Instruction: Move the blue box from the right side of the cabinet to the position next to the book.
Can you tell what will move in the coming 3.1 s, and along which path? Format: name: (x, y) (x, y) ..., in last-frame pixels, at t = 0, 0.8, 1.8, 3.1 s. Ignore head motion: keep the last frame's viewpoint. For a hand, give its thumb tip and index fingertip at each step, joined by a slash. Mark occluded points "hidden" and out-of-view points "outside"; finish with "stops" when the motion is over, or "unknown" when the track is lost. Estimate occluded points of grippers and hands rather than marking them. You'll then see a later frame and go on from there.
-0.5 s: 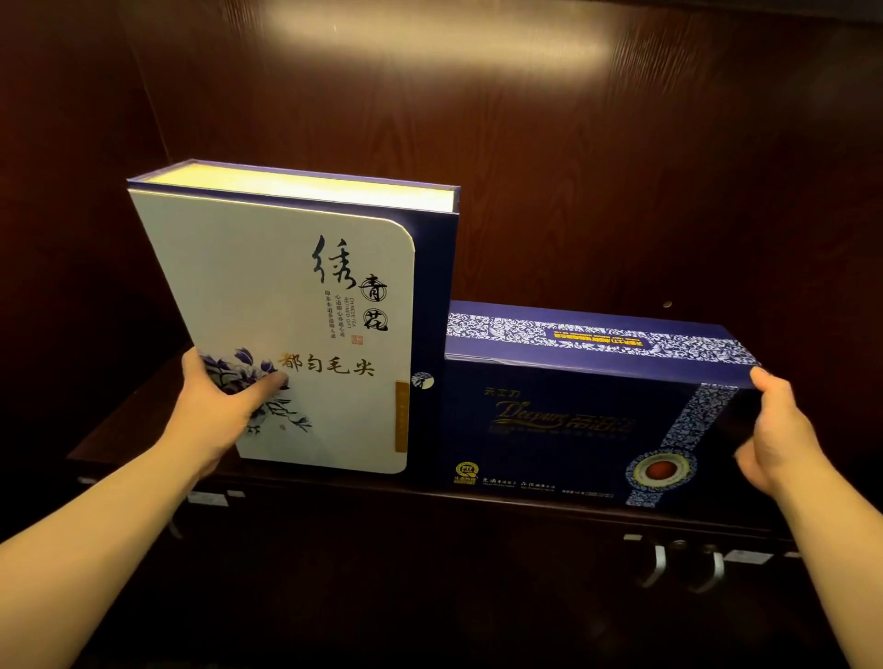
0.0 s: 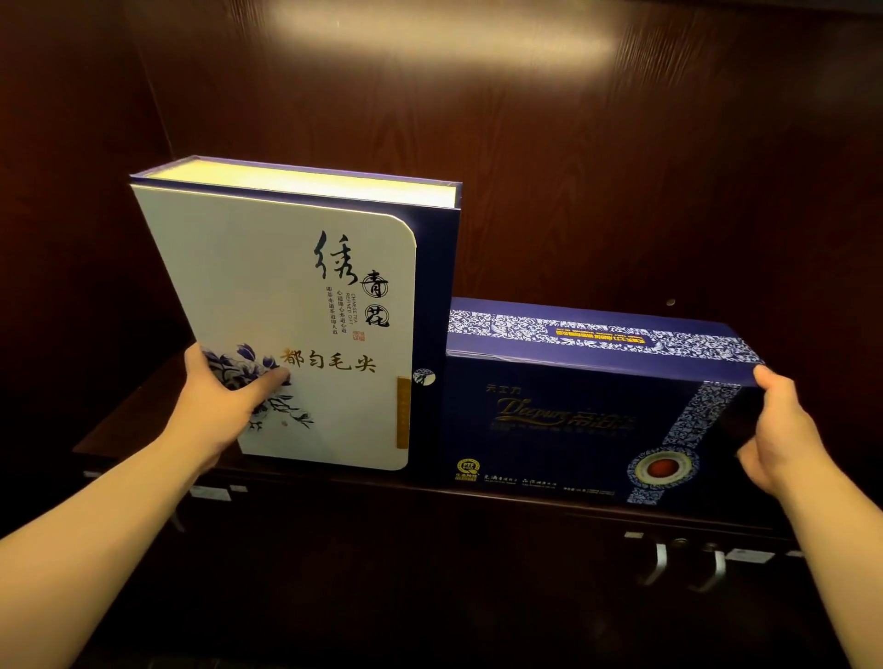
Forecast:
left hand: (284, 370)/(229, 344) (283, 368)/(229, 345) (284, 367)/(229, 343) (284, 381)/(207, 344)
right hand: (750, 369)/(727, 365) (751, 369)/(729, 367) (750, 369)/(731, 367) (728, 393)/(765, 392)

